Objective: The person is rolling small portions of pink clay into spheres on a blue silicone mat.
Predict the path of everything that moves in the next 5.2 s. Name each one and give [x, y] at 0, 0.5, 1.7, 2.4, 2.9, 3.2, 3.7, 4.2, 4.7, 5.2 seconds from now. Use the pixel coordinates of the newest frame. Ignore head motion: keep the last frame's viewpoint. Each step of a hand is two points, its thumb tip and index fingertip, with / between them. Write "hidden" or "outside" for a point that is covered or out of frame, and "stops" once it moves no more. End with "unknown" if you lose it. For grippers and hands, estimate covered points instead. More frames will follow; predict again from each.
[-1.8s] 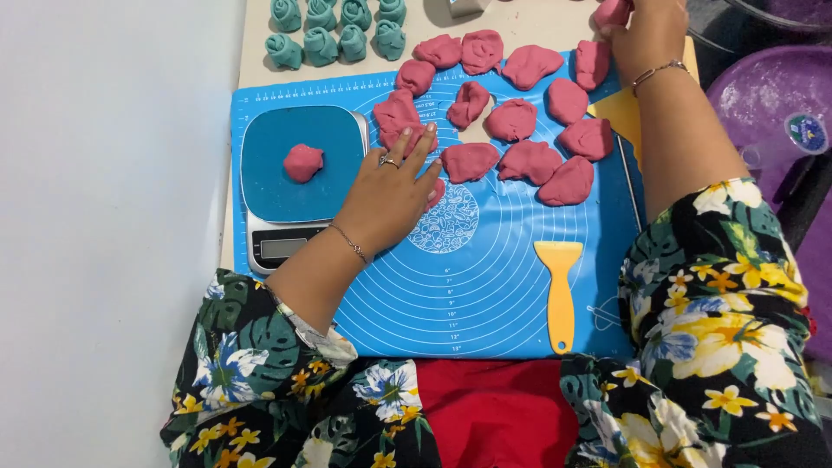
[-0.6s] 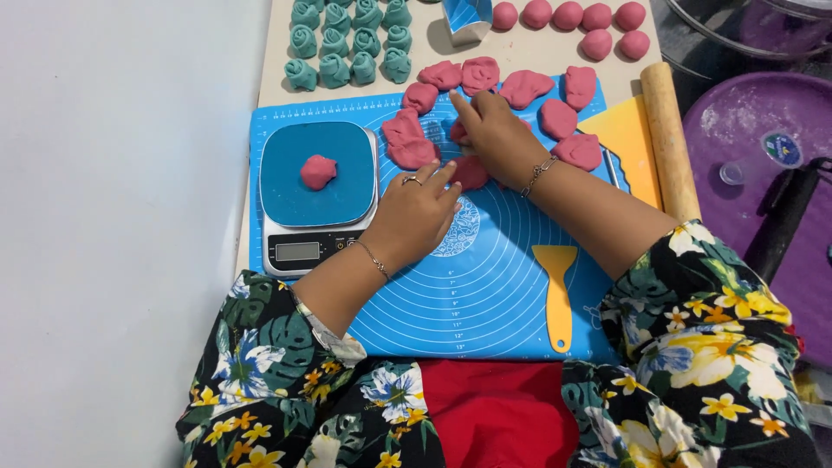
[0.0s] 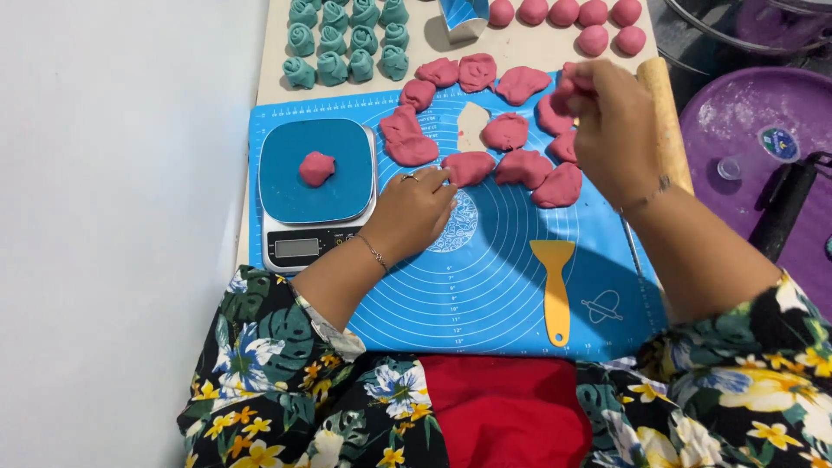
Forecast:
pink clay lump: [567, 88] [523, 179] [530, 190] [524, 192] [524, 186] [522, 181] [481, 196] [488, 215] [483, 224] [501, 220]
flattened pink clay piece: [438, 72] [438, 72] [448, 77] [446, 111] stops
left hand: [450, 200]/[457, 188] [452, 181]/[448, 171] [434, 82]/[441, 64] [459, 54]/[465, 54] [473, 136]/[479, 139] [501, 199]/[495, 184] [490, 205]/[476, 179] [509, 222]/[500, 221] [513, 222]/[495, 237] [518, 245]/[523, 203]
right hand: [572, 88]/[563, 86] [522, 190]/[517, 161] [523, 196]/[514, 178] [518, 201]/[509, 180] [516, 196]/[511, 168] [516, 195]/[518, 157] [489, 228]/[482, 190] [498, 221]/[497, 181] [515, 218]/[507, 189] [539, 189]/[509, 183]

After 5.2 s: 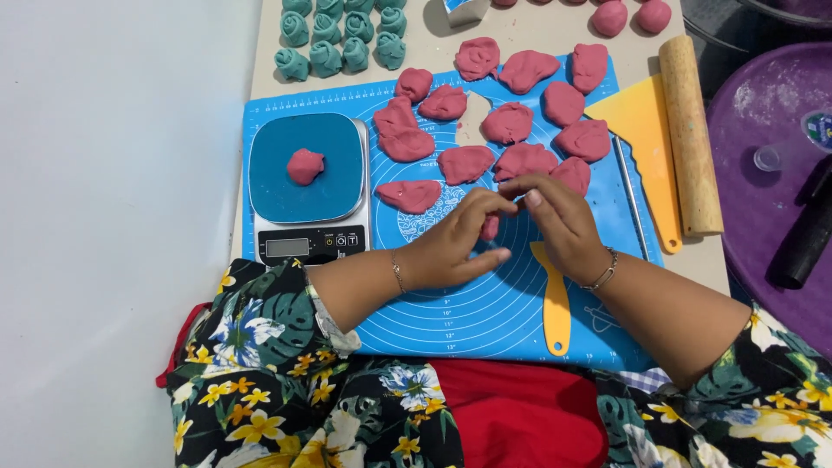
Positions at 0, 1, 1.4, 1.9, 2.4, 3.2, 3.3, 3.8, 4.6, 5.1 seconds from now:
pink clay lump: [489, 226] [494, 250] [490, 259] [519, 196] [522, 221] [478, 207] [475, 215] [470, 221] [483, 227] [474, 243]
left hand: [509, 252]/[515, 207] [495, 231]/[496, 233] [499, 230]/[490, 242] [480, 206]/[472, 236] [488, 213]/[476, 241] [504, 228]/[489, 186] [505, 229]/[488, 203] [498, 226]/[493, 222] [503, 234]/[503, 222] [512, 266]/[488, 258]
right hand: [534, 191]/[504, 184] [475, 270]/[471, 194] [480, 267]/[473, 200] [502, 199]/[496, 171] [506, 216]/[495, 219] [503, 220]/[484, 167] [502, 226]/[481, 178] [528, 182]/[500, 176] [526, 182]/[502, 180] [520, 186]/[502, 179]

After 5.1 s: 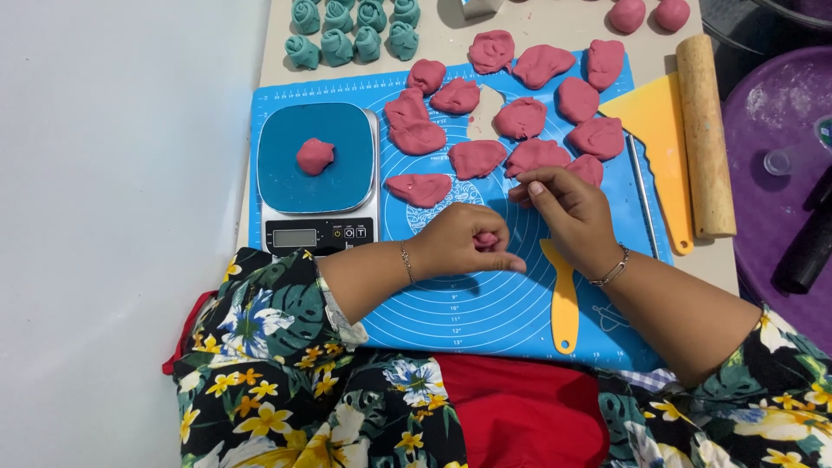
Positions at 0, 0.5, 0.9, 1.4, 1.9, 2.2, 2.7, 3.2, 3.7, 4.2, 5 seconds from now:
pink clay lump: [485, 239] [485, 240] [488, 235] [506, 245] [523, 255] [505, 279] [491, 244] [503, 241] [516, 238] [491, 219] [481, 252]
left hand: [523, 264]/[498, 255] [506, 241]/[491, 252] [516, 248]/[518, 237] [513, 228]/[474, 254] [513, 268]/[541, 219] [524, 299]/[527, 281] [506, 241]/[524, 241] [528, 264]/[480, 280] [518, 263]/[536, 217] [514, 234]/[528, 196] [515, 246]/[473, 266]
right hand: [534, 184]/[515, 176] [529, 191]/[514, 178] [531, 187]/[519, 175] [531, 193]/[515, 185] [530, 197]/[515, 191] [531, 196]/[514, 193] [532, 196]/[513, 192] [532, 197]/[513, 194] [532, 193]/[514, 189] [533, 193]/[516, 189] [528, 198]/[511, 196]

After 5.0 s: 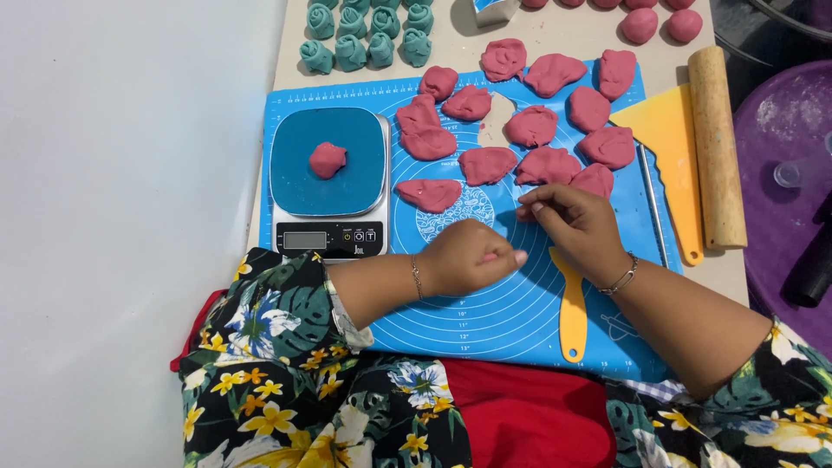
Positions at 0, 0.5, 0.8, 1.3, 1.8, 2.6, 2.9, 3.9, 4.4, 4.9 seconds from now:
pink clay lump: [489, 257] [512, 261] [506, 260] [507, 266] [506, 248] [505, 219] [511, 234] [535, 236] stops
left hand: [524, 252]/[481, 271] [532, 282]/[540, 260] [521, 275]/[535, 275] [533, 258]/[514, 274] [524, 250]/[483, 277] [528, 227]/[522, 207] [527, 237]/[510, 242] [518, 220]/[497, 248] stops
right hand: [536, 204]/[519, 202] [538, 204]/[520, 200] [539, 204]/[521, 201] [538, 203]/[519, 200] [537, 204]/[519, 202] [518, 275]/[496, 193] [486, 269]/[496, 192] [526, 226]/[512, 208] [512, 230]/[518, 243] [506, 241]/[515, 256]

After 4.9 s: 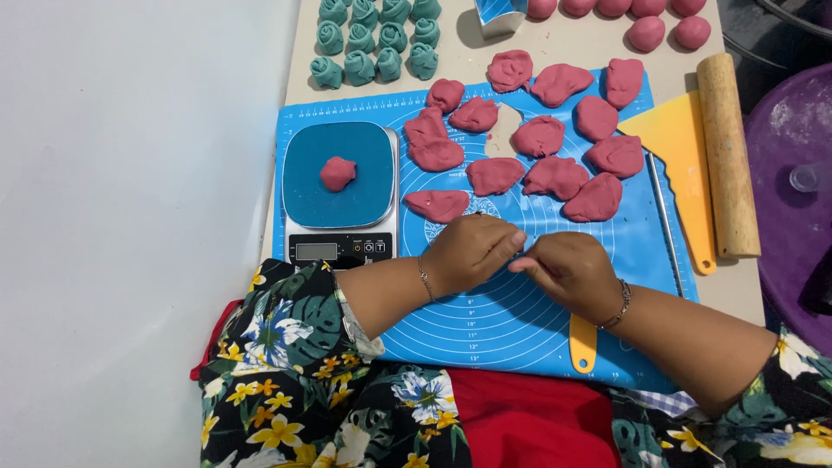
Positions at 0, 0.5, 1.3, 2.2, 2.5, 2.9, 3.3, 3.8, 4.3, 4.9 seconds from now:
pink clay lump: [547, 249] [549, 251] [540, 228] [537, 223] [533, 223] [552, 221] [548, 209] [543, 216] [543, 211] [508, 214]
left hand: [523, 228]/[504, 260] [516, 226]/[510, 253] [510, 208]/[509, 235] [511, 212]/[508, 238] [508, 207]/[505, 234] [509, 207]/[507, 233] [510, 206]/[507, 234] [511, 207]/[510, 233] [514, 214]/[521, 188] [495, 216]/[523, 193]
right hand: [516, 251]/[524, 265] [519, 245]/[532, 256] [514, 243]/[518, 194] [541, 231]/[516, 211] [522, 236]/[519, 194] [539, 222]/[532, 212] [527, 229]/[534, 177] [535, 219]/[527, 202] [536, 224]/[527, 201] [499, 261]/[513, 197]

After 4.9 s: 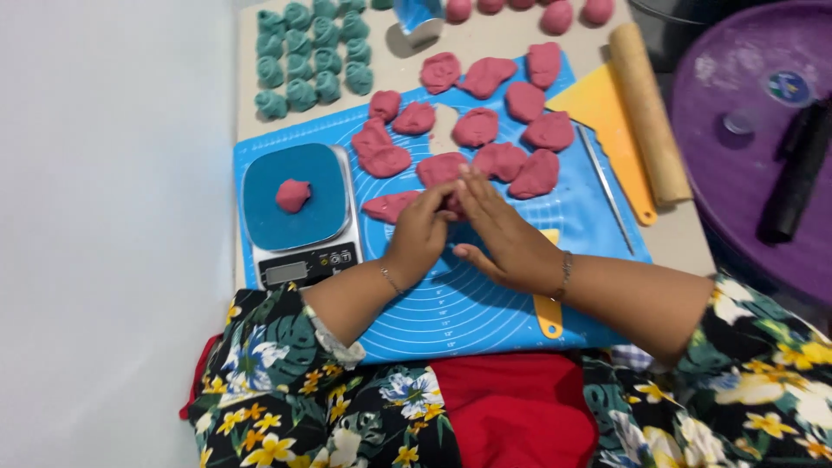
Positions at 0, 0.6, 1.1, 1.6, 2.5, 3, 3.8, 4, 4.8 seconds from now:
pink clay lump: [454, 204] [460, 221] [480, 281] [533, 308] hidden hidden [493, 221] [476, 220] [459, 223]
left hand: [445, 209]/[465, 183] [453, 208]/[453, 217] [465, 260]/[488, 249] [503, 280]/[506, 280] [502, 273]/[502, 276] [482, 256]/[494, 247] [476, 225]/[479, 193] [479, 229]/[466, 171] [482, 228]/[469, 229]
right hand: [453, 250]/[453, 187] [445, 254]/[453, 178] [477, 278]/[492, 250] [522, 307]/[525, 289] [510, 327]/[534, 344] [508, 275]/[503, 238] [488, 217]/[472, 209] [472, 235]/[460, 198] [459, 256]/[448, 186]

